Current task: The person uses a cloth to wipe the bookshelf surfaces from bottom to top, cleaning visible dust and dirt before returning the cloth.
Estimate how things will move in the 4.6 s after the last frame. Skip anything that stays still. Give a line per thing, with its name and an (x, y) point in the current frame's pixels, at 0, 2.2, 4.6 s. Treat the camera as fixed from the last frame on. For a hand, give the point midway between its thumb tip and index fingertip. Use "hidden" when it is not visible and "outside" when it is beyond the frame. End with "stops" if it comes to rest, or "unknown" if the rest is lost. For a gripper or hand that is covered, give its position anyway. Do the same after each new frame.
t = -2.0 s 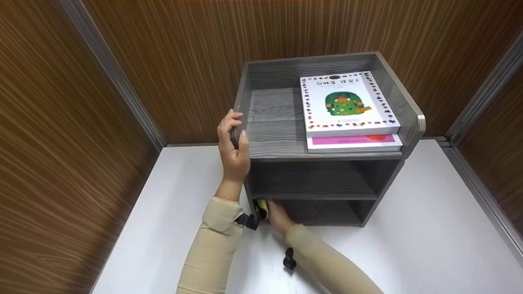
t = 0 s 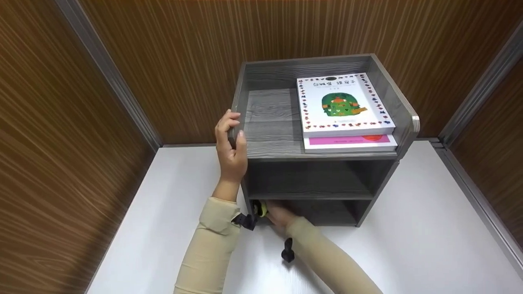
yellow-green cloth: (260, 208) (261, 207) (314, 231)
left hand: (244, 127) (244, 127) (329, 240)
right hand: (264, 193) (267, 187) (406, 117)

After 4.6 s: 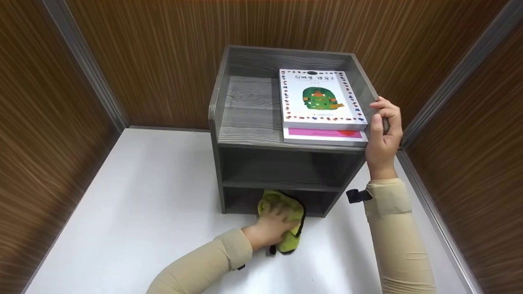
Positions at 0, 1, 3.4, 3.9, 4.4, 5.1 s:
yellow-green cloth: (284, 219) (320, 203) (323, 200) (322, 209) (325, 201) (328, 211)
left hand: (297, 228) (318, 186) (320, 175) (320, 191) (323, 176) (325, 193)

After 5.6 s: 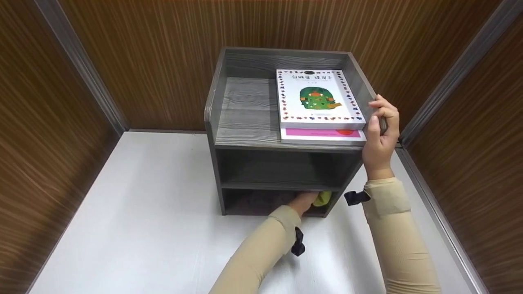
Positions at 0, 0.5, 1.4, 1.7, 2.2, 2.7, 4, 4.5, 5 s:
yellow-green cloth: (322, 198) (326, 208) (325, 209) (324, 208) (323, 199) (326, 205) hidden (326, 208) (326, 209)
left hand: (321, 173) (327, 187) (323, 187) (323, 186) (320, 171) (325, 182) unknown

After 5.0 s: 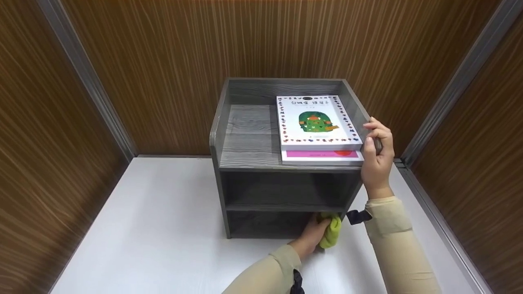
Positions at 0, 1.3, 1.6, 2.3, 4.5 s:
left hand: (331, 211) (324, 209) (328, 210) (327, 196) (334, 212)

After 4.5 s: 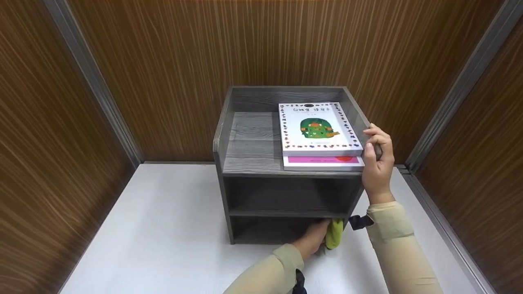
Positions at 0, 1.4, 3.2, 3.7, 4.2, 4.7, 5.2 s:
yellow-green cloth: (334, 234) hidden hidden hidden (331, 231) (334, 243) (315, 235)

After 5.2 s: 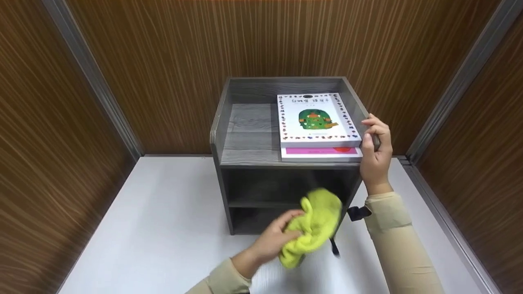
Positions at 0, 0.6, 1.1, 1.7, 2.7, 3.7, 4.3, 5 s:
yellow-green cloth: (313, 225) (260, 187) (260, 185) (297, 185) (333, 196) (271, 187) (269, 184) (286, 182)
left hand: (308, 221) (267, 184) (278, 178) (317, 181) (337, 179) (276, 178) (275, 175) (302, 175)

